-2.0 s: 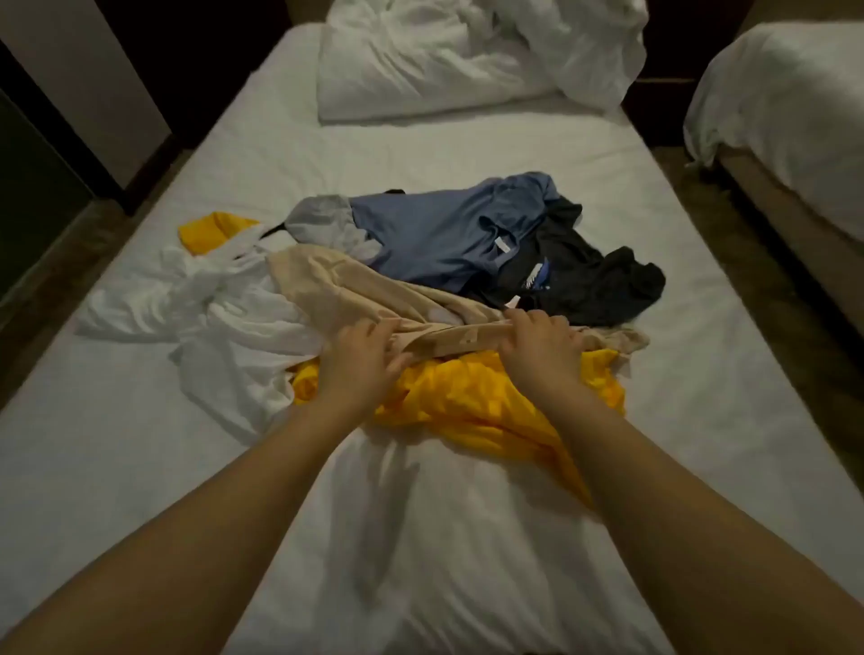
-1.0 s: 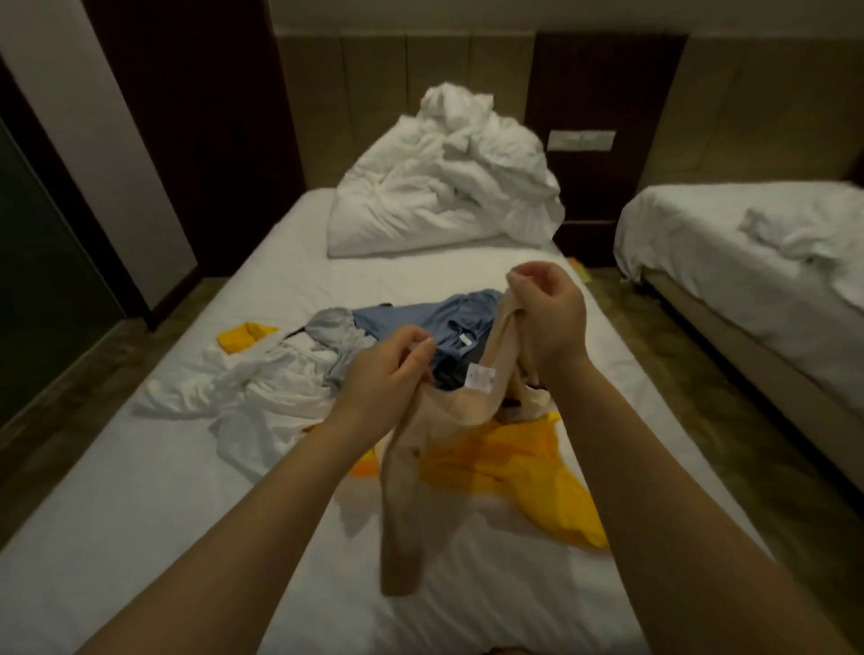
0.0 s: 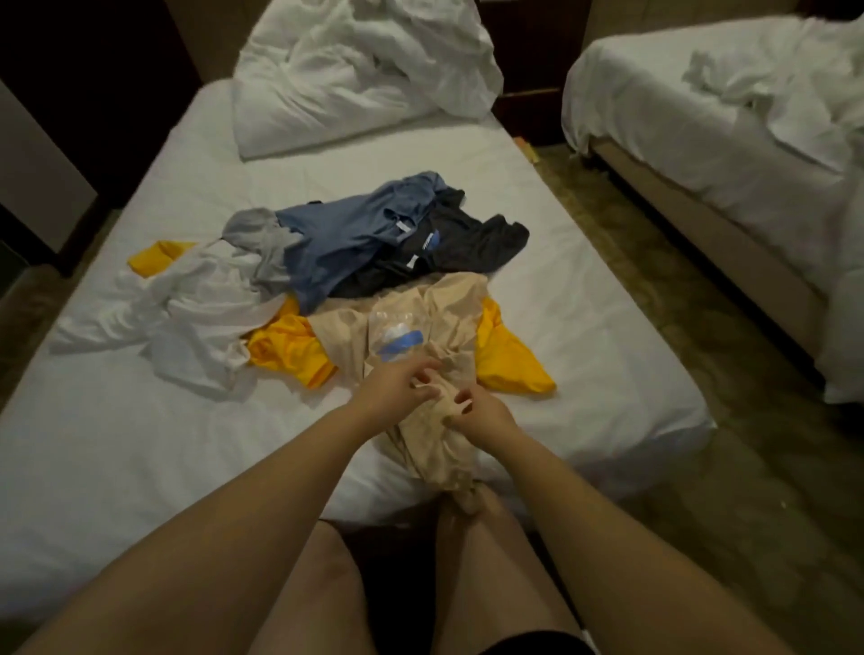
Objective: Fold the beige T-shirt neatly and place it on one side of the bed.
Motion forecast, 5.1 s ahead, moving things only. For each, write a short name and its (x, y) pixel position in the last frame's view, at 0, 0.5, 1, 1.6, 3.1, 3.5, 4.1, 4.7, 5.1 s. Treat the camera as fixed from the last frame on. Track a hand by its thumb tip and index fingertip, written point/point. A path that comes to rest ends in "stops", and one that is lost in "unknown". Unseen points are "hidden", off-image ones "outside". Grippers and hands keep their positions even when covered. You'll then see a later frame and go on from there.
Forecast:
beige T-shirt: (416, 358) (411, 351) (394, 288) (303, 302) hidden outside (108, 204) (201, 221) (152, 330)
left hand: (440, 386)/(442, 364) (454, 414)/(465, 360) (388, 207)/(376, 237) outside unknown
right hand: (442, 414)/(454, 394) (448, 381)/(443, 374) (408, 294)/(416, 239) outside unknown

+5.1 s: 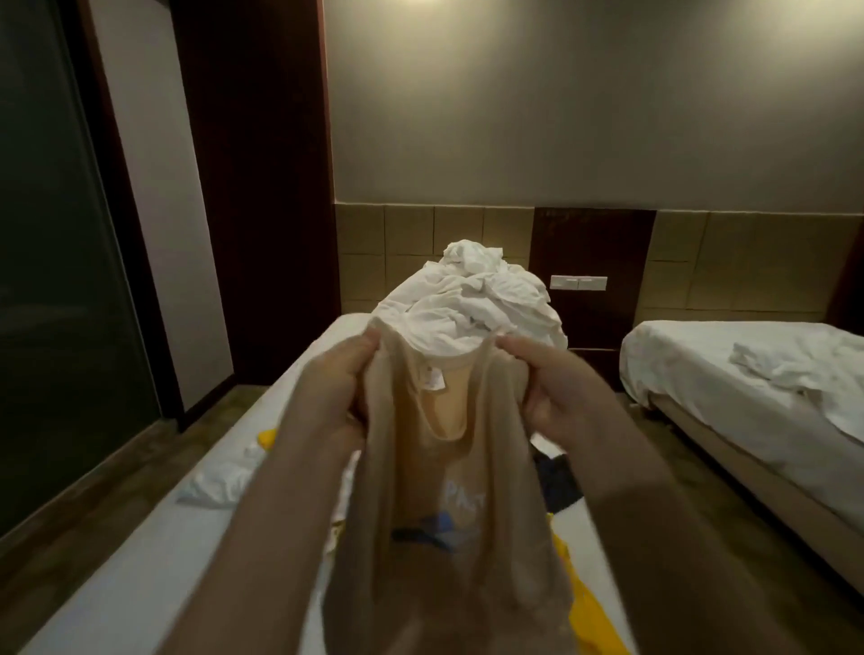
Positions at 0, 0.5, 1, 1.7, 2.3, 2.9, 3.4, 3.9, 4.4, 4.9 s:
beige T-shirt: (445, 513) (455, 608) (454, 612) (419, 517) (489, 440) (450, 374) (480, 425) (443, 461) (468, 456) (463, 450)
left hand: (381, 328)/(399, 342) (424, 412)/(434, 423) (438, 409)/(439, 429) (428, 360)/(423, 360) (451, 386)/(418, 419) (389, 229)/(368, 237) (353, 291)/(355, 305) (371, 292)/(373, 309) (341, 318)/(348, 315) (336, 285)/(345, 297)
right hand: (488, 341)/(483, 343) (435, 430)/(429, 433) (444, 426)/(420, 429) (433, 335)/(440, 354) (489, 224)/(497, 240) (556, 152)/(568, 156) (525, 228)/(533, 232) (572, 319)/(563, 329) (508, 282)/(512, 298) (489, 293)/(502, 302)

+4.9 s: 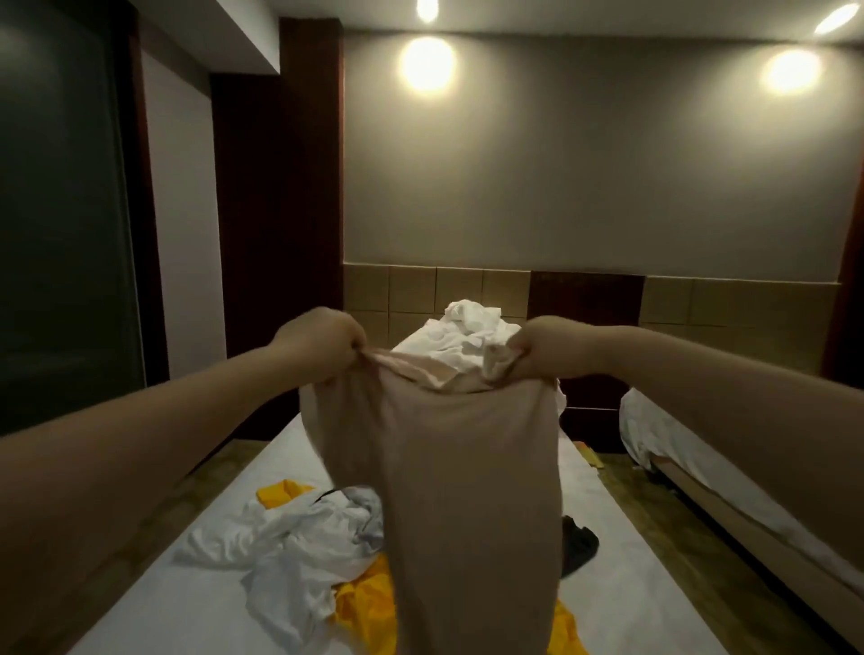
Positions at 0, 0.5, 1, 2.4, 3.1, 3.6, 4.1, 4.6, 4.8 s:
beige T-shirt: (470, 500) (496, 465) (484, 507) outside outside outside outside outside outside
left hand: (360, 348)/(367, 359) (376, 336)/(351, 333) (389, 404)/(386, 406) outside outside outside outside outside outside
right hand: (492, 358)/(503, 366) (540, 295)/(537, 306) (512, 374)/(516, 373) outside outside outside outside outside outside

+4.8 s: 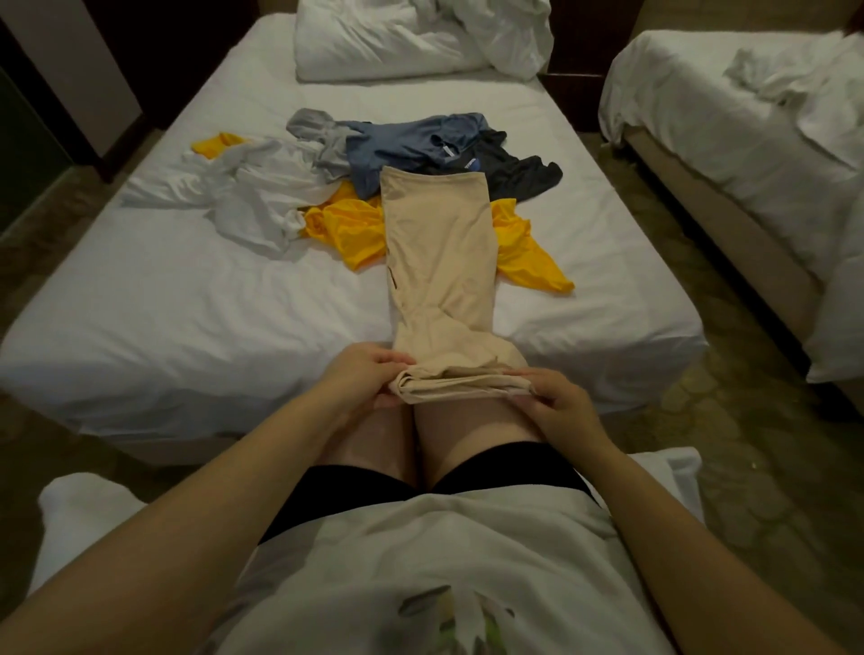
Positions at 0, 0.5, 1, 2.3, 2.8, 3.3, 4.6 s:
beige T-shirt: (441, 290) (457, 320) (456, 331) (445, 294) (444, 285) (449, 288) (459, 349)
left hand: (407, 370)/(415, 368) (416, 411)/(411, 412) (419, 416)/(394, 410) (413, 259)/(415, 259) (430, 319)/(416, 325) (412, 346)/(412, 337) (413, 309)/(413, 315)
right hand: (507, 393)/(502, 382) (522, 381)/(533, 402) (518, 397)/(549, 413) (475, 215)/(482, 216) (476, 303)/(497, 304) (499, 349)/(514, 330) (494, 295)/(504, 303)

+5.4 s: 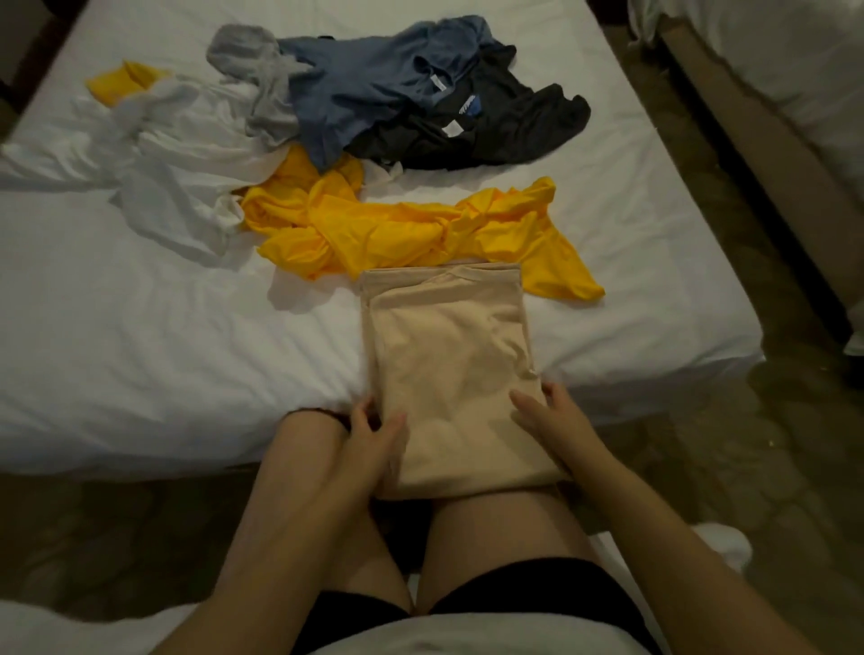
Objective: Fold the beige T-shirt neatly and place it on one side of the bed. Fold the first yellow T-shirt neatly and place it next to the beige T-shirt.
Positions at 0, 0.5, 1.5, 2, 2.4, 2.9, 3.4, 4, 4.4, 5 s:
beige T-shirt: (452, 381) (462, 401) (453, 337) (443, 319) (463, 317) (710, 247) (658, 280) (665, 270) stops
left hand: (399, 409)/(373, 398) (384, 495)/(386, 455) (378, 302)/(377, 315) (371, 260)/(357, 266) (423, 303)/(382, 253) (646, 202)/(674, 164) (610, 245)/(624, 222) (624, 262)/(592, 220) (503, 249)/(477, 209) (383, 249)/(380, 251)
right hand: (510, 390)/(528, 380) (557, 478)/(572, 440) (528, 296)/(530, 308) (508, 267)/(525, 273) (517, 289)/(522, 296) (780, 258)/(764, 264) (712, 292)/(705, 302) (737, 280)/(748, 276) (590, 262)/(608, 244) (510, 266)/(512, 273)

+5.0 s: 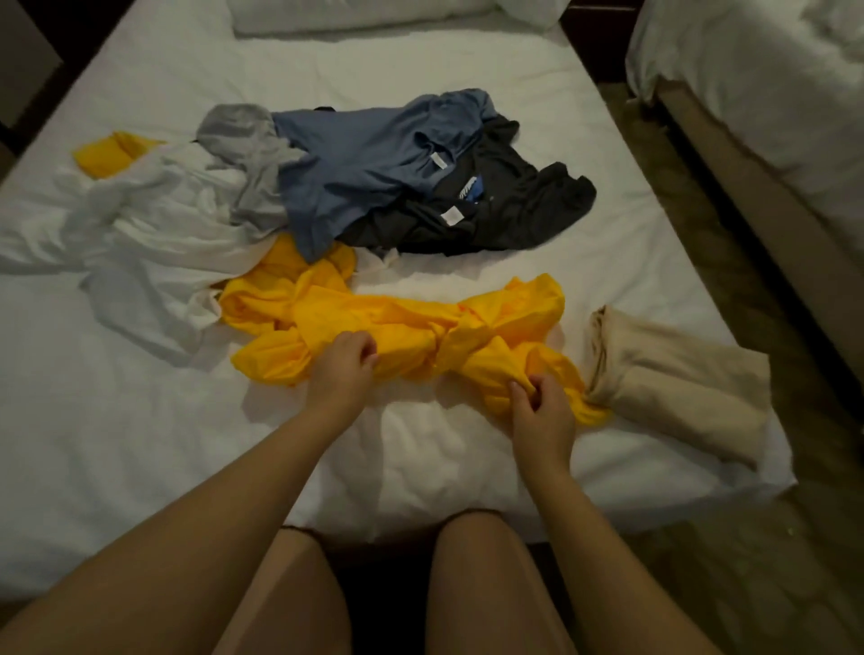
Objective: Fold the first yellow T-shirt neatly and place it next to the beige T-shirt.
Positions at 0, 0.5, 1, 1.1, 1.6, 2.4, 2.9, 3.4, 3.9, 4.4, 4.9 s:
yellow T-shirt: (425, 340) (473, 478) (478, 567) (459, 541) (434, 496) (426, 505) (419, 467) (433, 467) (472, 577) (407, 622) (417, 569)
left hand: (372, 354)/(370, 354) (265, 467)/(266, 473) (272, 497)/(278, 522) (222, 479)/(233, 501) (319, 522)/(321, 496) (379, 511)/(363, 464) (401, 548)/(377, 466) (392, 441)/(400, 415) (461, 508)/(448, 389) (380, 391)/(433, 412) (462, 464)/(324, 266)
right hand: (513, 381)/(516, 389) (693, 450)/(669, 461) (388, 648)/(404, 542) (415, 624)/(438, 532) (446, 551)/(441, 527) (570, 409)/(545, 382) (489, 486)/(508, 428) (443, 466)/(442, 479) (485, 298)/(468, 304) outside/(418, 485) (523, 438)/(488, 464)

